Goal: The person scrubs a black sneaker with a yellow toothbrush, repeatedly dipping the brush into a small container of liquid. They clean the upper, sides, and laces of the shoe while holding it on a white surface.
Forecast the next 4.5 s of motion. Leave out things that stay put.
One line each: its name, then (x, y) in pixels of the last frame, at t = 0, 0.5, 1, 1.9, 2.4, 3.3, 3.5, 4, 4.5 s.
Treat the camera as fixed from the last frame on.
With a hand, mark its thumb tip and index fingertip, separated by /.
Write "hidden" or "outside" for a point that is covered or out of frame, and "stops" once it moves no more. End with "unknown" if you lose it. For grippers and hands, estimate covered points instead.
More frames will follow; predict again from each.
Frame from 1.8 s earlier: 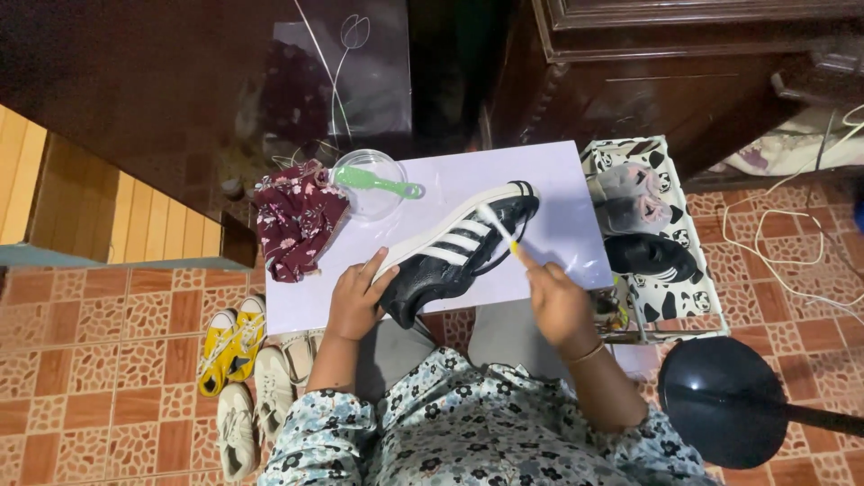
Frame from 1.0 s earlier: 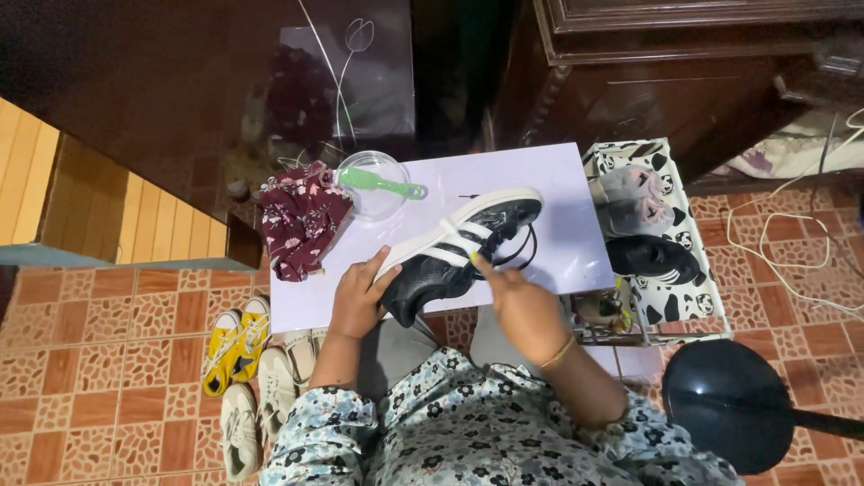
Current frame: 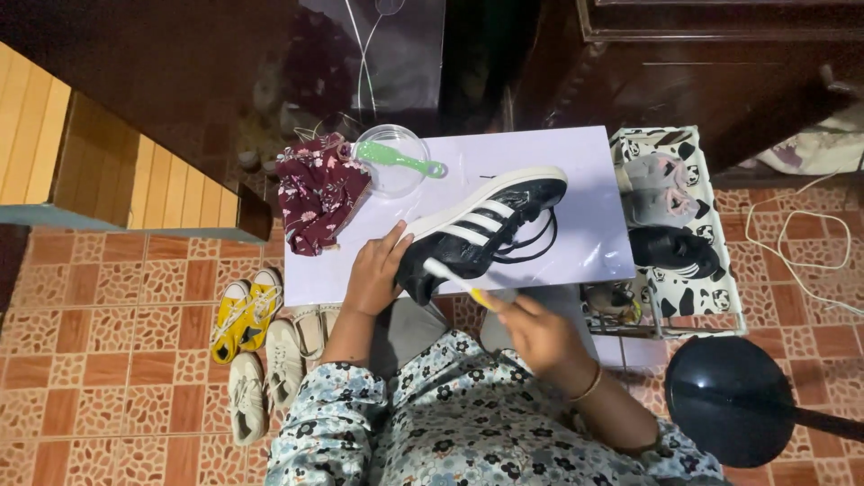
yellow and white toothbrush: (474, 292) (506, 260) (499, 274) (458, 257) (515, 232) (523, 248) (526, 250) (525, 249) (519, 224)
left hand: (399, 267)/(412, 235) (399, 265)/(412, 236) (397, 266)/(409, 233) (395, 268)/(401, 226) (391, 269)/(402, 229) (397, 266)/(405, 230) (397, 267)/(406, 231) (396, 264)/(409, 228) (399, 254)/(409, 217)
right hand: (504, 322)/(481, 301) (529, 292)/(514, 270) (524, 306)/(508, 283) (486, 290)/(463, 261) (537, 259)/(526, 240) (539, 278)/(534, 255) (540, 278)/(532, 260) (539, 271)/(531, 250) (532, 249)/(526, 229)

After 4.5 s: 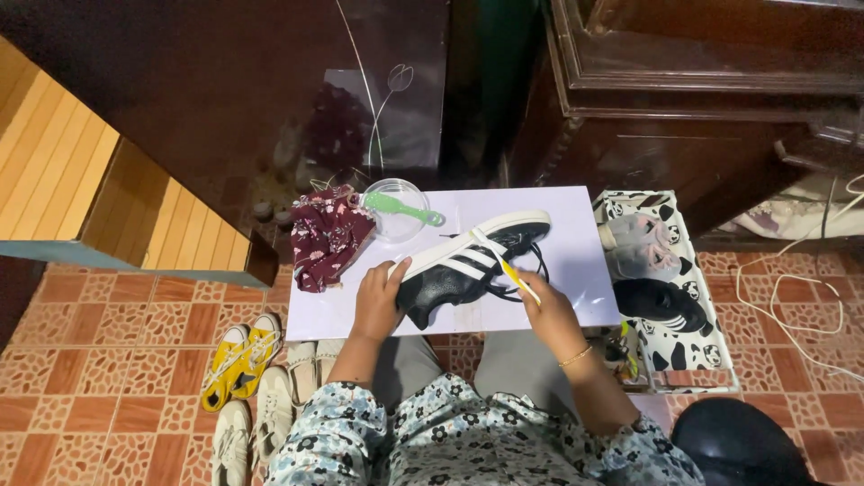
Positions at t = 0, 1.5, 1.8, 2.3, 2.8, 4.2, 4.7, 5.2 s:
yellow and white toothbrush: (506, 266) (506, 272) (513, 267) (512, 276) (506, 279) (443, 246) (421, 226) (439, 229)
left hand: (397, 293)/(407, 258) (415, 303)/(402, 261) (416, 294)/(405, 254) (414, 299)/(405, 260) (416, 298)/(405, 259) (429, 298)/(409, 255) stops
right hand: (518, 289)/(513, 271) (516, 292)/(515, 272) (526, 290)/(521, 267) (526, 301)/(522, 279) (515, 304)/(513, 280) (469, 265)/(461, 250) (440, 236)/(435, 229) (452, 238)/(444, 229)

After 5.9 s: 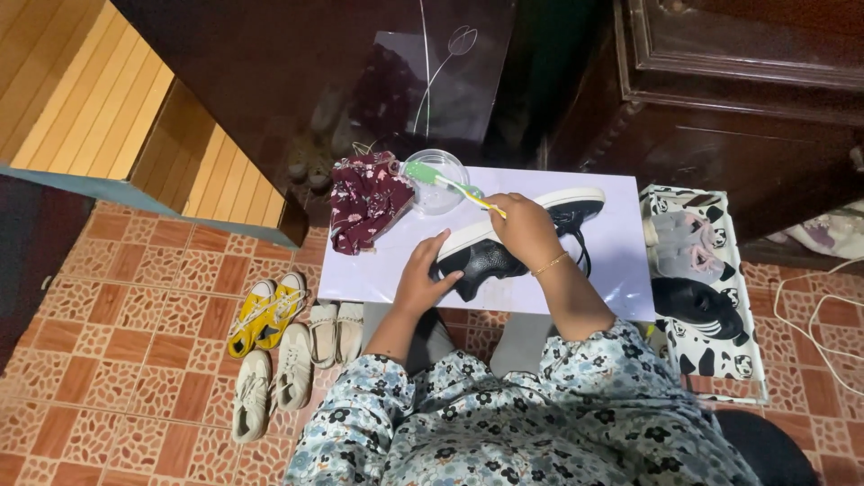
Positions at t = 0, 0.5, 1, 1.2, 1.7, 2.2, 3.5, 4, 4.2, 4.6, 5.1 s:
yellow and white toothbrush: (482, 203) (477, 211) (510, 230) (525, 276) (517, 285) (535, 274) (576, 246) (557, 249) (508, 277) (525, 271) (512, 277)
left hand: (462, 273)/(448, 228) (462, 272)/(447, 228) (462, 275)/(447, 230) (461, 274)/(446, 231) (462, 276)/(448, 231) (468, 288)/(449, 231) (472, 293)/(448, 233) (471, 294)/(447, 233) (472, 294)/(448, 233) (473, 286)/(449, 232) (473, 286)/(449, 230)
right hand: (494, 213)/(486, 202) (492, 217)/(491, 216) (529, 255)/(525, 242) (549, 307)/(548, 282) (528, 316)/(519, 305) (540, 312)/(524, 299) (572, 276)/(561, 263) (556, 282)/(544, 271) (513, 310)/(507, 310) (535, 302)/(516, 300) (522, 308)/(503, 303)

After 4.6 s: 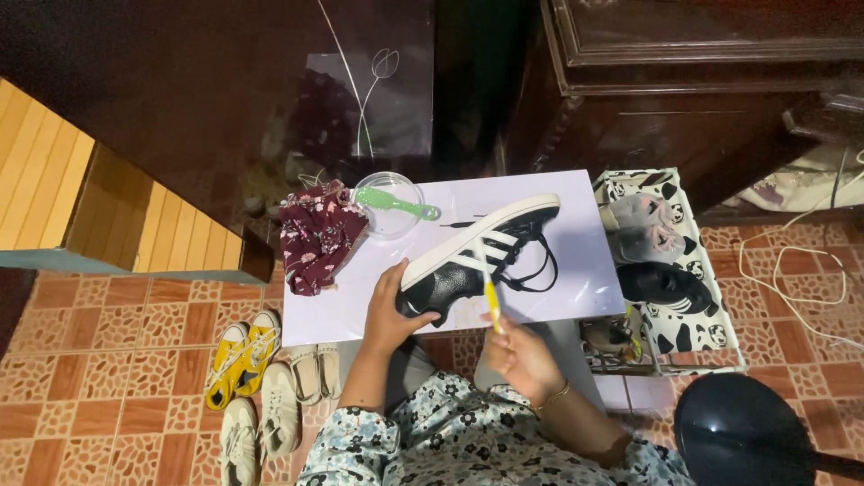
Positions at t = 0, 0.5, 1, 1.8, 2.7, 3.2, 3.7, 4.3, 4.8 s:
yellow and white toothbrush: (489, 289) (478, 296) (467, 311) (453, 331) (444, 330) (427, 329) (474, 281) (482, 282) (535, 250)
left hand: (439, 314)/(407, 261) (438, 313)/(407, 258) (439, 311)/(407, 257) (436, 318)/(403, 261) (434, 319)/(403, 260) (441, 317)/(382, 254) stops
right hand: (503, 320)/(484, 320) (491, 327)/(472, 324) (481, 340)/(461, 342) (471, 355)/(454, 359) (461, 352)/(445, 359) (445, 348)/(434, 358) (484, 309)/(470, 315) (493, 304)/(488, 318) (538, 277)/(523, 278)

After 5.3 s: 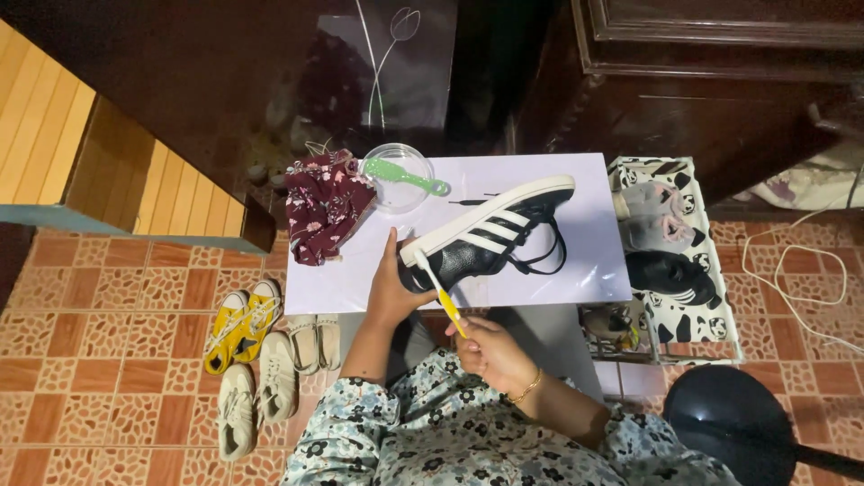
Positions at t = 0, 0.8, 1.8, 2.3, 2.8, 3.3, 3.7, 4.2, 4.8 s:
yellow and white toothbrush: (444, 297) (513, 242) (461, 307) (469, 304) (475, 290) (473, 279) (568, 227) (459, 289) (565, 220)
left hand: (446, 294)/(391, 226) (449, 298)/(393, 228) (446, 297)/(401, 230) (412, 263)/(412, 236) (411, 262)/(411, 237) (435, 286)/(413, 240) (439, 292)/(412, 239) stops
right hand: (461, 321)/(451, 329) (520, 269)/(506, 275) (475, 330)/(463, 341) (485, 327)/(473, 338) (491, 315)/(476, 322) (488, 308)/(481, 313) (570, 256)/(567, 236) (477, 320)/(465, 304) (578, 256)/(579, 226)

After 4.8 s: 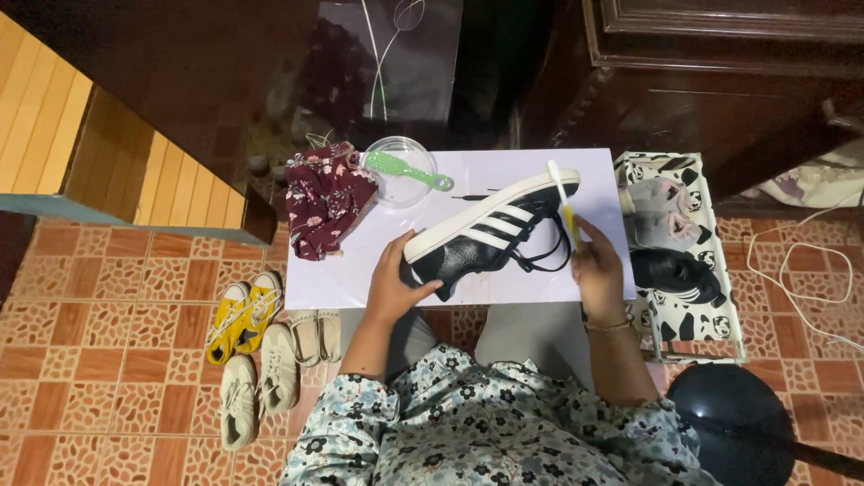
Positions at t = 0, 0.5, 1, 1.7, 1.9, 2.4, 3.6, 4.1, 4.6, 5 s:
yellow and white toothbrush: (567, 213) (461, 282) (566, 217) (573, 220) (590, 211) (593, 210) (589, 219) (586, 221) (450, 292) (509, 245)
right hand: (580, 250)/(581, 220) (490, 307)/(470, 286) (594, 250)/(579, 224) (596, 254)/(583, 226) (609, 249)/(601, 219) (609, 246)/(604, 219) (600, 247)/(595, 224) (596, 251)/(593, 227) (484, 315)/(461, 293) (537, 272)/(519, 245)

